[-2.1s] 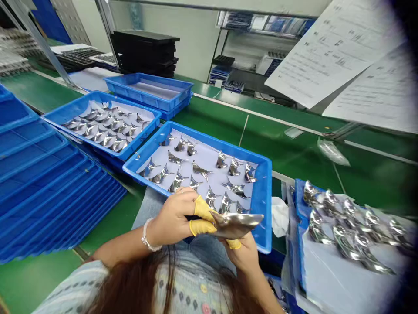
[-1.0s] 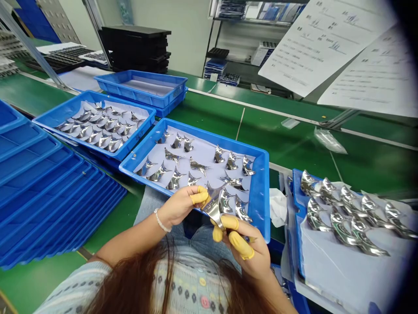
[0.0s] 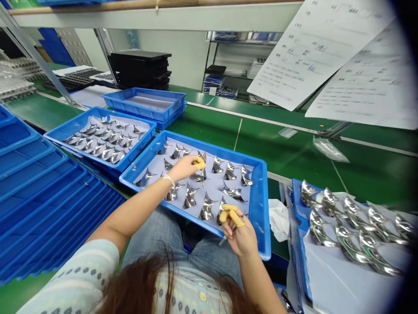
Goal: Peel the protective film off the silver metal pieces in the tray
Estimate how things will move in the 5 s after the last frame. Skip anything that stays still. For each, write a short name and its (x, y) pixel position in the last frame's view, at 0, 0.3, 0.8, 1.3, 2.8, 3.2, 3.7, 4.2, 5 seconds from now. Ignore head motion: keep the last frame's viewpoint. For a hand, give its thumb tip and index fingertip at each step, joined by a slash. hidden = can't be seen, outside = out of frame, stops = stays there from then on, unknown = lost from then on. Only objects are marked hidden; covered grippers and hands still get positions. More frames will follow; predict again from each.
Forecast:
curved silver metal piece: (185, 153) (187, 154) (189, 155) (196, 149) (223, 221) (210, 215) (214, 211) (217, 207) (194, 151)
thin pen-like tool: (225, 237) (227, 236) (227, 236) (226, 238) (248, 248) (247, 248) (246, 237) (237, 233) (229, 238)
left hand: (202, 167)/(202, 168) (210, 158)/(205, 156) (193, 157)/(189, 155) (194, 153)/(194, 153) (218, 233)/(209, 231) (207, 197)/(199, 205) (208, 197)/(203, 206) (210, 207)/(210, 203) (196, 151)/(193, 151)
right hand: (230, 209)/(224, 207) (232, 209)/(225, 207) (232, 212)/(225, 210) (232, 210)/(225, 209) (222, 235)/(220, 235) (226, 241)/(215, 241) (224, 239)/(221, 237) (223, 234)/(219, 231) (230, 211)/(223, 208)

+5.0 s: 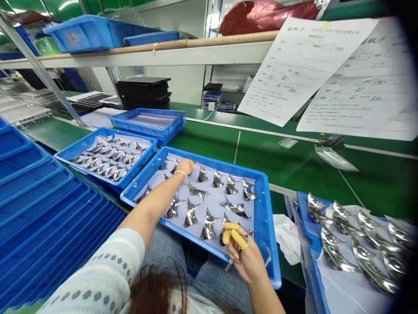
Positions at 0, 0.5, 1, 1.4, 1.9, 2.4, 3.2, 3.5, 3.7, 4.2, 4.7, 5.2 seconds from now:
curved silver metal piece: (176, 166) (178, 165) (189, 183) (220, 230) (222, 251) (216, 255) (229, 262) (228, 264) (224, 256) (218, 261) (216, 264) (222, 280)
thin pen-like tool: (232, 262) (231, 261) (231, 263) (245, 254) (256, 289) (252, 274) (256, 307) (255, 309) (255, 302) (248, 266) hidden hidden
left hand: (196, 166)/(194, 166) (181, 168)/(177, 167) unknown
right hand: (231, 230)/(224, 227) (231, 231)/(225, 228) (231, 228)/(225, 226) (225, 244)/(220, 239) (225, 266)/(233, 280) (222, 258)/(226, 269) (236, 277)/(228, 277) (235, 277)/(227, 277) (233, 268)/(226, 266) (266, 279)/(227, 242) (234, 254)/(222, 256) outside/(226, 279)

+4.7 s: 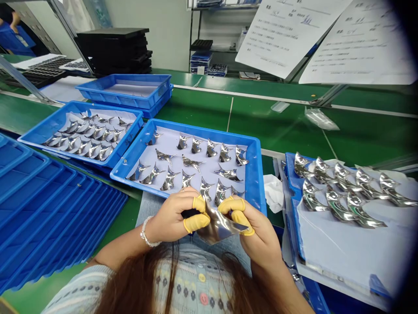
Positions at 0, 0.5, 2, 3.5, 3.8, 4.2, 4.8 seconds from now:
curved silver metal piece: (219, 224) (225, 236) (220, 242) (219, 243) (219, 243) (203, 217) (208, 204)
thin pen-like tool: hidden hidden hidden hidden (222, 218) (244, 215) (235, 219)
left hand: (212, 221)/(206, 222) (214, 232)/(210, 227) (206, 225)/(210, 224) (205, 225)/(209, 226) (206, 226)/(209, 225) (203, 198)/(198, 205) (203, 183)/(205, 196)
right hand: (232, 212)/(220, 215) (251, 263)/(224, 234) (245, 285)/(228, 246) (235, 286)/(228, 246) (232, 284)/(232, 252) (231, 217)/(217, 215) (220, 226)/(213, 226)

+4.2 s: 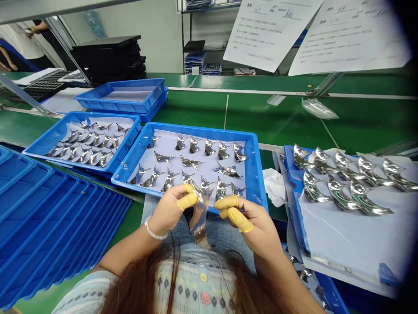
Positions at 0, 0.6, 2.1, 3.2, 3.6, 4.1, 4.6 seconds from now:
curved silver metal piece: (199, 215) (204, 202) (167, 140) stops
curved silver metal piece: (152, 141) (152, 141) hidden (152, 139) (150, 144) (148, 142) (206, 188)
thin pen-like tool: (240, 210) (231, 214) (226, 217) (224, 217) (224, 217) (225, 217) (229, 223)
left hand: (199, 196)/(195, 203) (199, 182)/(203, 194) (169, 142)/(166, 142) (157, 145)/(153, 141) (155, 149)/(151, 146) (153, 139)/(151, 140) (195, 193)/(194, 196)
right hand: (227, 213)/(215, 212) (216, 222)/(211, 223) (222, 190)/(218, 189) (223, 190)/(218, 190) (222, 191)/(218, 189) (223, 190)/(218, 189) (219, 201)/(213, 194)

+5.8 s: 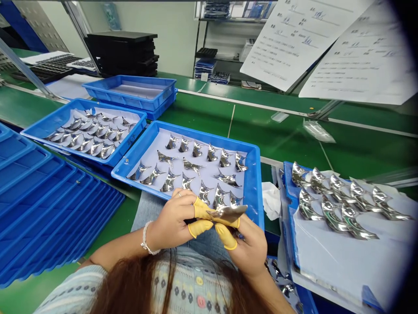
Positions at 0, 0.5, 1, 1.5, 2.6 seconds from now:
curved silver metal piece: (227, 214) (213, 219) (208, 204) (209, 198) (208, 207)
thin pen-like tool: (239, 235) (240, 217) (240, 233) (241, 223) (236, 222)
left hand: (214, 224)/(216, 222) (211, 215)/(202, 219) (206, 193)/(199, 201) (202, 189)/(200, 198) (207, 206)/(200, 205)
right hand: (217, 223)/(211, 221) (227, 216)/(218, 228) (232, 233)/(214, 237) (225, 223)/(217, 223) (218, 224)/(213, 220)

